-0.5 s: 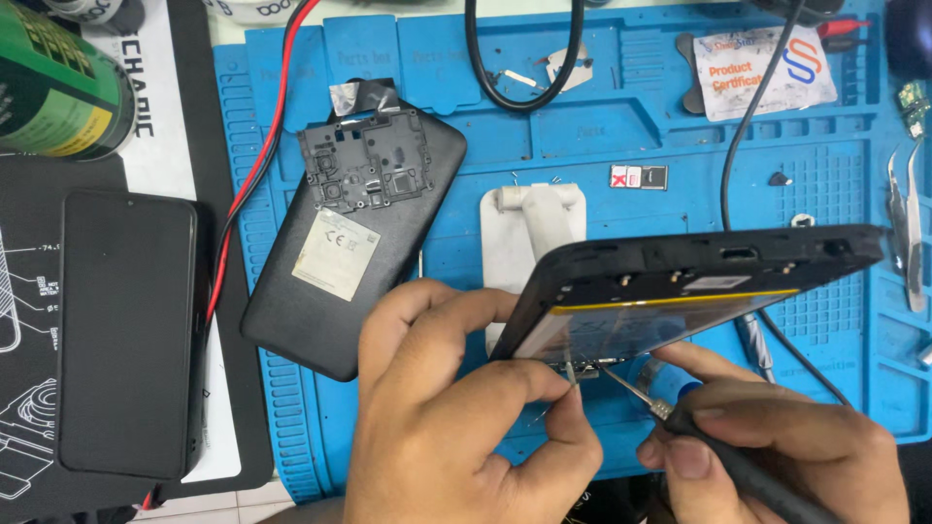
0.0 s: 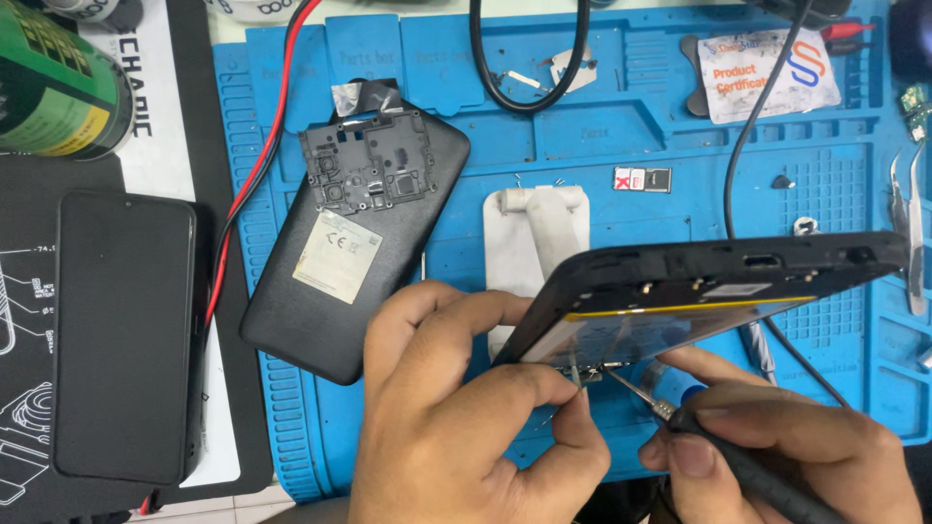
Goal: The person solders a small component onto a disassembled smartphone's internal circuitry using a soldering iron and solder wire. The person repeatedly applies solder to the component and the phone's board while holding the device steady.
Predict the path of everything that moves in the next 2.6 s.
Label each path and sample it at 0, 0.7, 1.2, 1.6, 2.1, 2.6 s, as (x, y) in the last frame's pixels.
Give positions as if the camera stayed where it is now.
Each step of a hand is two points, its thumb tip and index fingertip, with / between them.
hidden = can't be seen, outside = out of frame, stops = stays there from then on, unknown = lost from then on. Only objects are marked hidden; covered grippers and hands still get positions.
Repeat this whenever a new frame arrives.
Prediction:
right hand: (682, 418)/(711, 422) (676, 431)/(687, 431) stops

